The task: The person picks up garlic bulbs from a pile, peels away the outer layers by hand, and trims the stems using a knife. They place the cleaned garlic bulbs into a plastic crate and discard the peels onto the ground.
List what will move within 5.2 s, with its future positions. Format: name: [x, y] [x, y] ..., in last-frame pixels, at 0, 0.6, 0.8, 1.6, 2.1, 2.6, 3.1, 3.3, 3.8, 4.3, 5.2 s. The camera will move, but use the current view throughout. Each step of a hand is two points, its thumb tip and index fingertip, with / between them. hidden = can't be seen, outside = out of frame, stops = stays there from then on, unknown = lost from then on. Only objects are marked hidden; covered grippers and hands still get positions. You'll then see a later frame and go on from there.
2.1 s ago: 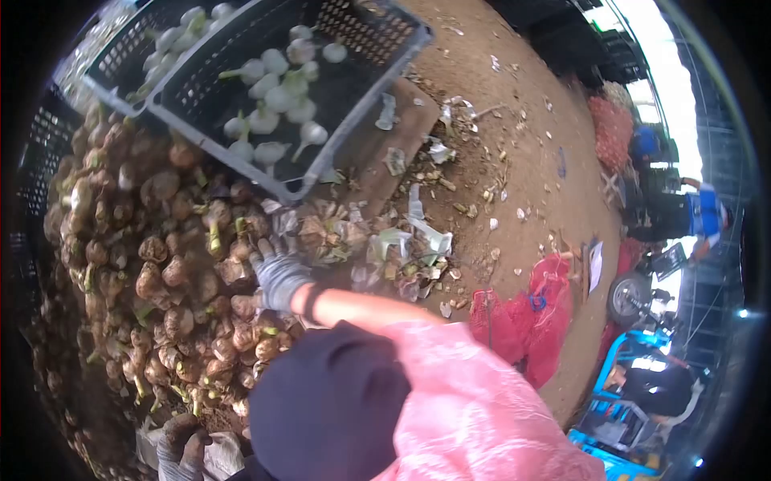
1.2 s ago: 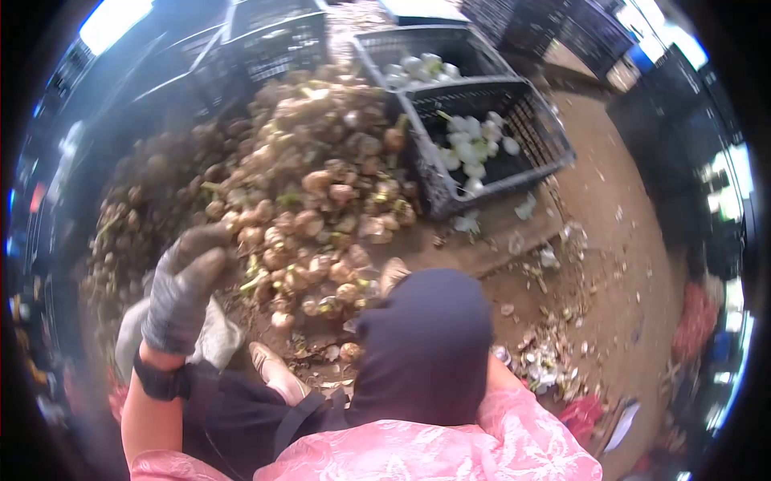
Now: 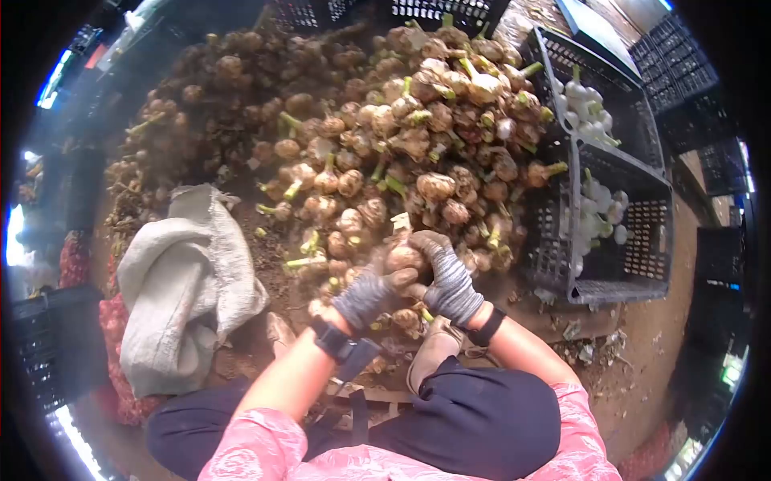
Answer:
garlic bulb with short green stem: [404, 259] [423, 301] [419, 304] [469, 331] [419, 276] [410, 282] [426, 306] [431, 303] [421, 306] [412, 292] [417, 291]
left hand: [404, 277]/[408, 249] [442, 332]/[430, 276] [421, 329]/[428, 282] [414, 300]/[415, 284] [430, 294]/[421, 254] [418, 299]/[429, 275] [426, 346]/[439, 306] [442, 335]/[441, 278] [427, 331]/[434, 288] [401, 283]/[415, 270] [398, 282]/[411, 268]
right hand: [413, 282]/[414, 241] [446, 291]/[438, 272] [448, 290]/[437, 274] [471, 312]/[462, 292] [449, 292]/[440, 277] [475, 279]/[457, 258] [506, 337]/[507, 322] [477, 326]/[489, 305] [450, 286]/[453, 281] [439, 283]/[436, 276] [458, 331]/[468, 285]

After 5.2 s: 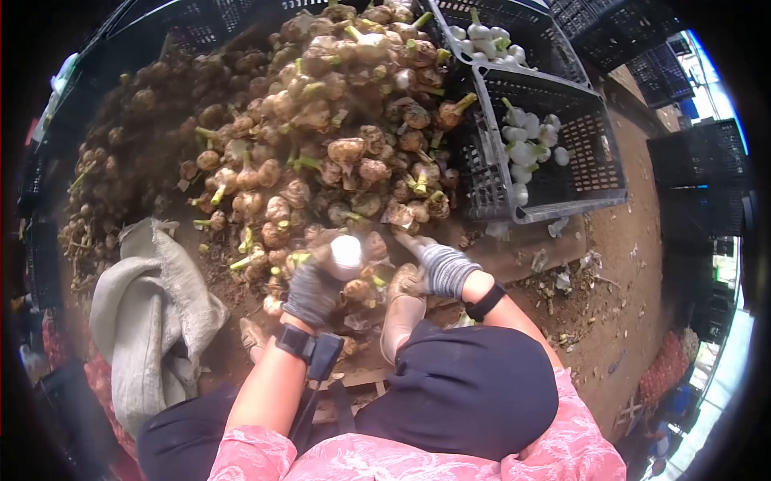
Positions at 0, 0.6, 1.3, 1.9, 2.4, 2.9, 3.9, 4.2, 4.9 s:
garlic bulb with short green stem: [346, 251] [451, 218] [566, 184] stops
garlic bulb with long green stem: hidden [419, 180] [354, 260] [342, 257] [341, 259] [360, 258] [357, 263] [359, 269] [356, 250]
left hand: [327, 249]/[340, 234] [347, 249]/[350, 239] [378, 276]/[355, 236] [317, 249]/[352, 232] [351, 283]/[351, 241] [373, 271]/[356, 235] [382, 280]/[372, 242] [377, 288]/[362, 235] [335, 250]/[355, 226]
right hand: [412, 287]/[408, 238] [416, 185]/[415, 170] [362, 242]/[355, 228] [368, 258]/[354, 234] [395, 229]/[387, 207] [391, 269]/[398, 242] [384, 261]/[387, 251] [390, 245]/[387, 238] [376, 249]/[377, 238]

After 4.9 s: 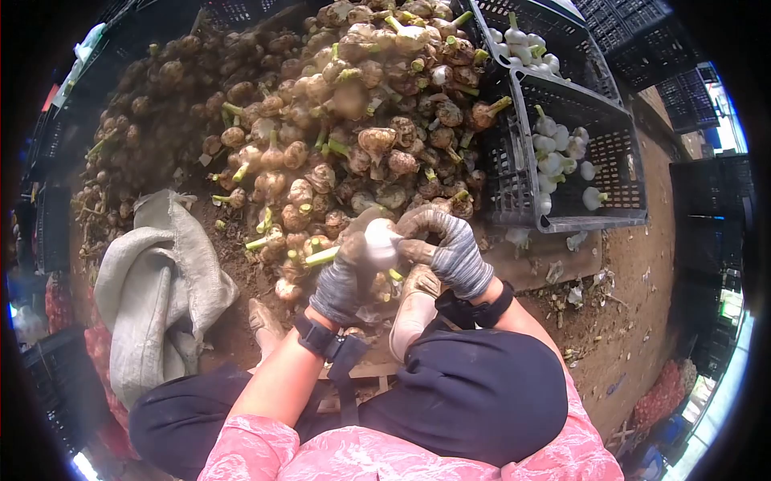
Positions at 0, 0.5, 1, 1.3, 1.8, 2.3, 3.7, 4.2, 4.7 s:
garlic bulb with long green stem: [381, 240] [374, 238] [371, 250] [359, 244] [431, 249] [435, 200] [293, 163] [353, 201] [484, 278]
cleaver knife with wooden handle: hidden hidden hidden hidden hidden hidden [148, 252] [76, 276] hidden
off-white woven sack: [161, 286] [161, 286] [161, 286] [161, 286] [161, 286] [161, 286] [244, 296] [211, 289] [172, 299]
left hand: [360, 239]/[381, 217] [356, 237]/[369, 216] [353, 237]/[374, 223] [347, 236]/[363, 222] [363, 255]/[356, 203] [69, 381]/[52, 354] [160, 253]/[160, 263] [95, 281]/[98, 277] unknown
right hand: [401, 242]/[403, 231] [391, 250]/[396, 235] [434, 232]/[429, 228] [437, 280]/[438, 255] [435, 261]/[420, 221] [443, 236]/[423, 161] [296, 186]/[290, 141] [357, 227]/[345, 181] [482, 306]/[477, 246]

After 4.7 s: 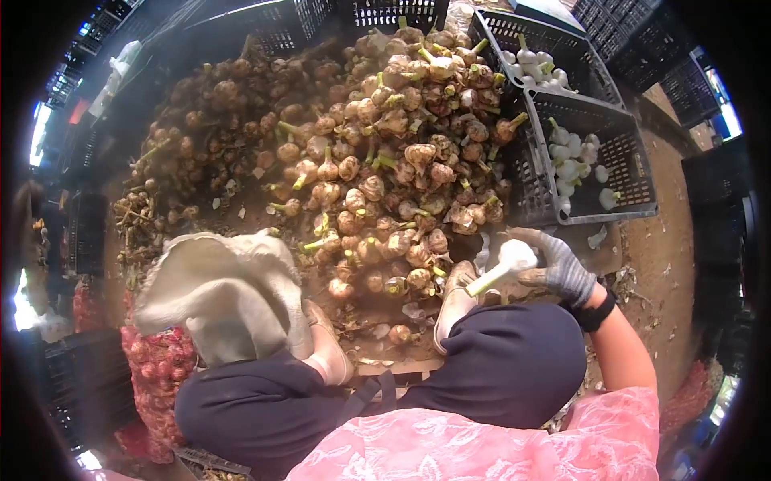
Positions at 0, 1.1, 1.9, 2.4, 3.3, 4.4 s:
garlic bulb with long green stem: [517, 256] [424, 242] [403, 232] [396, 234] [414, 253] [455, 230]
cleaver knife with wooden handle: hidden [469, 194] [412, 243] [402, 248] [401, 237] hidden
off-white woven sack: [227, 295] [258, 285] stops
left hand: [35, 193]/[46, 200] [441, 251]/[433, 233] [420, 260]/[416, 233] [411, 262]/[413, 233] [420, 272]/[430, 258] [455, 250]/[449, 225]
right hand: [517, 278]/[509, 233] [476, 267]/[468, 231] [441, 257]/[437, 237] [444, 254]/[439, 243] [447, 241]/[441, 227] [454, 252]/[455, 213]

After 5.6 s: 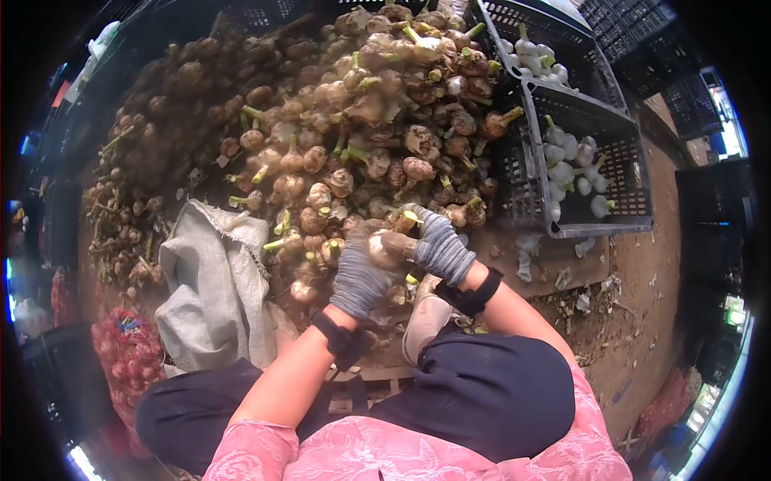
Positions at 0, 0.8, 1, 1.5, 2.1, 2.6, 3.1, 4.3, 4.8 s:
large garlic bulb with green stem: [385, 249] [371, 261] [376, 262] [365, 243] [358, 264] [387, 256] [396, 275] [395, 273] [349, 253]
left hand: [412, 266]/[389, 226] [397, 288]/[388, 235] [383, 279]/[389, 233] [365, 241]/[372, 221] [332, 266]/[378, 236] [411, 289]/[394, 227] [409, 313]/[404, 237] [394, 264]/[411, 239] [338, 229]/[369, 218]
right hand: [386, 241]/[395, 227] [395, 253]/[385, 240] [403, 247]/[393, 236] [399, 246]/[387, 236] [493, 261]/[487, 260] [417, 271]/[419, 237] [435, 234]/[432, 222] [424, 275]/[416, 242] [476, 303]/[472, 282]

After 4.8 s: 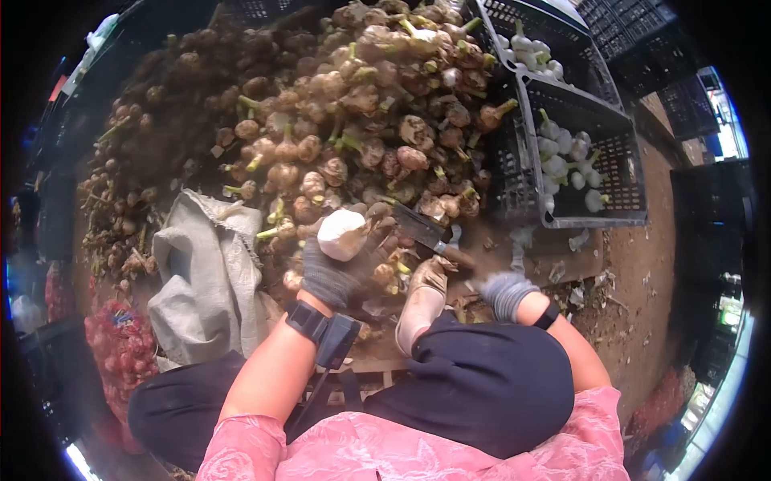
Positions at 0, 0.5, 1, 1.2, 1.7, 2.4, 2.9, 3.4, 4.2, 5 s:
large garlic bulb with green stem: [342, 234] [381, 242] [578, 178] [595, 183] stops
brownish garlic bulb with green stem: [416, 131] [416, 131] [416, 131] [423, 130] [372, 223] [383, 243] [376, 246] [405, 274] [370, 251] [373, 241]
cleaver knife with wooden handle: [428, 233] [428, 233] [428, 233] [428, 233] hidden hidden hidden hidden [422, 232] [498, 271]
left hand: [332, 215]/[363, 204] [355, 222]/[387, 222] [390, 223]/[394, 213] [379, 226]/[386, 233] [384, 221]/[379, 201] [403, 266]/[383, 203] [391, 269]/[391, 208] [424, 290]/[421, 237] [392, 274]/[377, 228] [387, 251]/[392, 228]
right hand: [469, 293]/[465, 272] [414, 270]/[409, 253] [558, 184]/[541, 152] [433, 143]/[442, 114] [388, 227]/[390, 188] [392, 229]/[391, 208] [417, 215]/[396, 183] [419, 235]/[382, 204] [461, 259]/[465, 242] [533, 297]/[536, 281]

